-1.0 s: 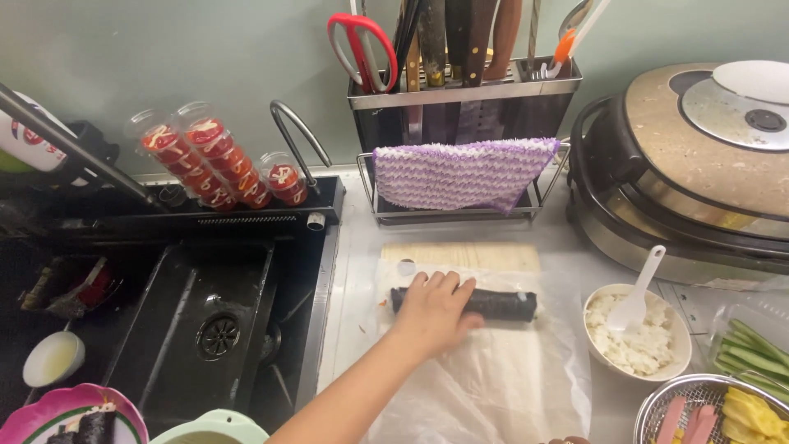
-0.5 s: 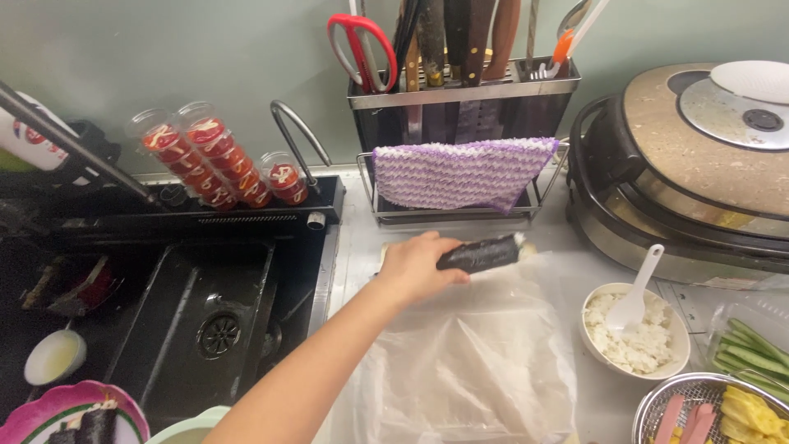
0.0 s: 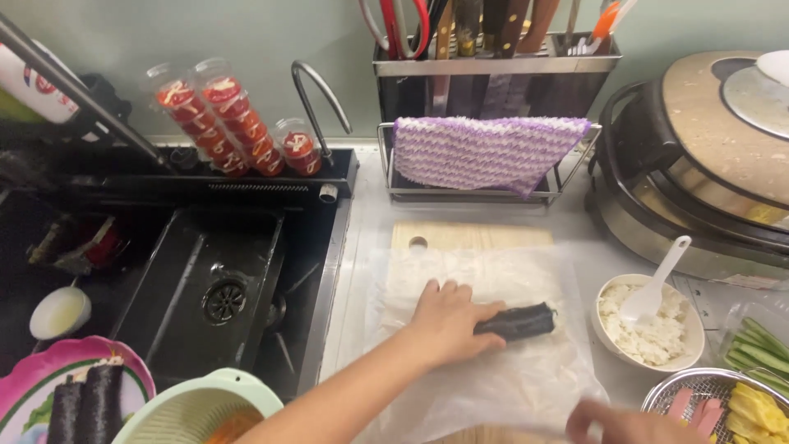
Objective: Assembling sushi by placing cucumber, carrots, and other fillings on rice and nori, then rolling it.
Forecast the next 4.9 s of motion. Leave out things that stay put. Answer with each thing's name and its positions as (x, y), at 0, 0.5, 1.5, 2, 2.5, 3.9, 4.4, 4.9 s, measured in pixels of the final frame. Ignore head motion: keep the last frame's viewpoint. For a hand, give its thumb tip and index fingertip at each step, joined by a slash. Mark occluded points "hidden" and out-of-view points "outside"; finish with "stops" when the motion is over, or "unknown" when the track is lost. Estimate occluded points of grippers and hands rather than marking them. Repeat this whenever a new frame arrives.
nori-wrapped sushi roll: (483, 327) (480, 323) (476, 343) (474, 323) (474, 311) (473, 300) (474, 302) (475, 309)
translucent plastic sheet: (473, 319) (467, 303) (484, 303) (476, 295) (482, 285) (478, 284) (475, 282) (481, 289)
left hand: (507, 338)/(505, 308) (455, 291)/(468, 266) (485, 306)/(488, 277) (483, 334)/(457, 309) (484, 331)/(466, 287) (537, 305)/(511, 294) (519, 323)/(517, 291) (484, 326)/(476, 289)

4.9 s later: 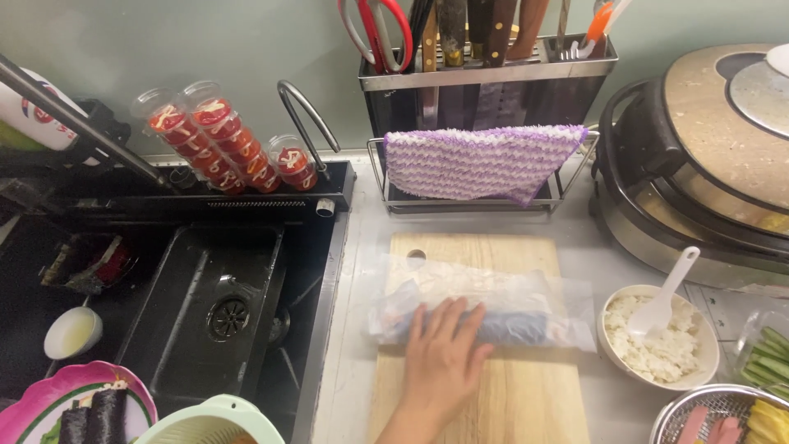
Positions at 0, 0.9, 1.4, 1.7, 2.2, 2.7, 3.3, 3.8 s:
nori-wrapped sushi roll: (473, 327) (485, 355) (485, 355) (485, 355) (472, 319) (482, 296) (111, 390) outside
translucent plastic sheet: (481, 303) (466, 318) (489, 343) (464, 364) stops
left hand: (484, 342)/(476, 303) (374, 335)/(376, 314) (486, 363)/(497, 333) (494, 302)/(503, 280) (480, 325)/(488, 302) (490, 316)/(497, 285) (140, 375)/(137, 357) outside

